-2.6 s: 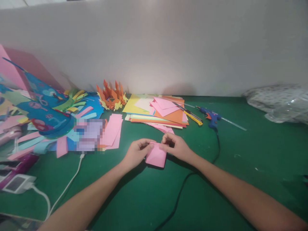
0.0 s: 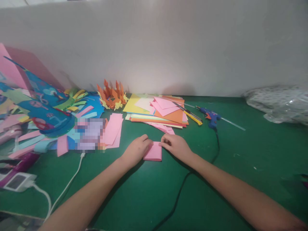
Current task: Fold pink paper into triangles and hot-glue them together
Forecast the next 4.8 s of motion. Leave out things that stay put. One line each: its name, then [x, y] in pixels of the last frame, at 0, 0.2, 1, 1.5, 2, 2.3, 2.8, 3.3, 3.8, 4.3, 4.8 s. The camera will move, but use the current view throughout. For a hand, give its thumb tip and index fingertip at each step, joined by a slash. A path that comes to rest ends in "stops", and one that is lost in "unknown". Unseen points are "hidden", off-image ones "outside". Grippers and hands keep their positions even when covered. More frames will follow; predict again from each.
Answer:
pink square paper sheet: [154, 151] [153, 151] [152, 146] [158, 139] [158, 147] [152, 151] [154, 141] [154, 150] [155, 155] [156, 158] [156, 159]
left hand: [149, 143]/[152, 146] [150, 143]/[152, 147] [148, 136]/[146, 136] [153, 143]/[146, 130] [156, 148]/[152, 137] [155, 142]/[150, 137] [152, 139]/[147, 135] [138, 142]/[142, 135] [148, 157]/[156, 150] [154, 169]/[158, 149] [155, 169]/[153, 145]
right hand: [160, 143]/[163, 145] [160, 148]/[164, 150] [157, 156]/[156, 141] [164, 136]/[162, 135] [162, 139]/[165, 142] [157, 148]/[162, 148] [163, 139]/[167, 142] [166, 138]/[169, 133] [165, 142]/[160, 140] [162, 142]/[158, 139] [159, 153]/[154, 155]

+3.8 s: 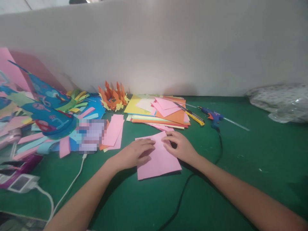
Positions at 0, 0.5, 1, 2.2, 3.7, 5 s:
left hand: [150, 158]/[158, 151] [156, 171]/[159, 151] [157, 171]/[154, 146] [157, 171]/[157, 144] [157, 172]/[156, 144] [156, 170]/[157, 148]
right hand: [166, 144]/[162, 141] [164, 143]/[160, 140] [161, 154]/[156, 156] [160, 157]/[156, 158] [161, 158]/[157, 158] [168, 147]/[167, 153]

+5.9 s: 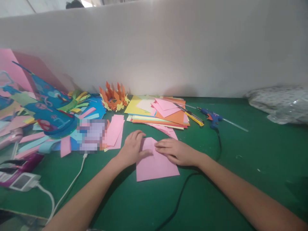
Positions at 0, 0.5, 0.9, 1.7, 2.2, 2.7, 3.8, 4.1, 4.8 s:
left hand: [152, 152]/[147, 137] [142, 143]/[140, 129] [147, 147]/[149, 150] [150, 154]/[151, 154] [152, 154]/[151, 156] [151, 154]/[151, 157] [150, 152]/[152, 156] [149, 152]/[151, 155] [149, 152]/[155, 149]
right hand: [166, 153]/[154, 152] [162, 156]/[156, 152] [161, 157]/[157, 153] [163, 156]/[154, 152] [163, 157]/[155, 152] [163, 157]/[155, 154] [162, 158]/[154, 152] stops

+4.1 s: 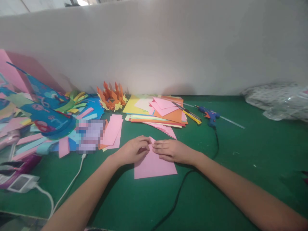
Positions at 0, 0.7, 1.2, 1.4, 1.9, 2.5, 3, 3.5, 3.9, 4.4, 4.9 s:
left hand: [147, 151]/[149, 154] [148, 151]/[153, 148] [148, 151]/[154, 150] [148, 150]/[154, 150] [149, 150]/[154, 150] [148, 151]/[153, 151] [148, 154]/[153, 153] [148, 153]/[153, 153] [148, 155]/[152, 155] [141, 148]/[137, 155] [143, 145]/[145, 148]
right hand: [159, 157]/[151, 152] [160, 157]/[151, 151] [159, 148]/[155, 148] [157, 149]/[154, 147] [154, 151]/[151, 140] [154, 151]/[151, 143] [156, 150]/[150, 143] [157, 148]/[149, 144] [157, 149]/[149, 142] [157, 149]/[149, 141] [157, 149]/[147, 139]

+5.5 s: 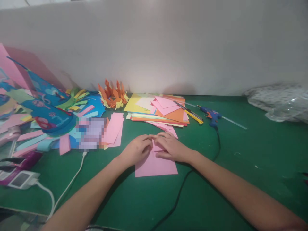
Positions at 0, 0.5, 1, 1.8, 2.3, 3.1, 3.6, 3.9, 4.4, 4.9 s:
left hand: [148, 146]/[151, 149] [152, 145]/[157, 143] [151, 145]/[157, 141] [150, 145]/[157, 140] [150, 145]/[157, 140] stops
right hand: [156, 155]/[152, 145] [164, 135]/[163, 136] [162, 142]/[159, 143] [164, 144]/[159, 143] [165, 144]/[160, 144] [166, 144]/[160, 145] [165, 145]/[160, 145] [168, 146]/[164, 147] [161, 141]/[155, 138] [162, 141]/[154, 136]

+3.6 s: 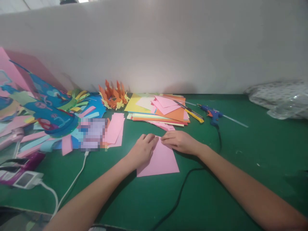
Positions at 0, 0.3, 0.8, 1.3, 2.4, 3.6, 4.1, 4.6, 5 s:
right hand: [166, 144]/[161, 145] [168, 145]/[165, 146] [162, 140]/[155, 137] [163, 140]/[155, 136] [161, 141]/[156, 137] [168, 140]/[170, 144] [163, 141]/[166, 139] [159, 148]/[159, 144] [162, 145]/[159, 145]

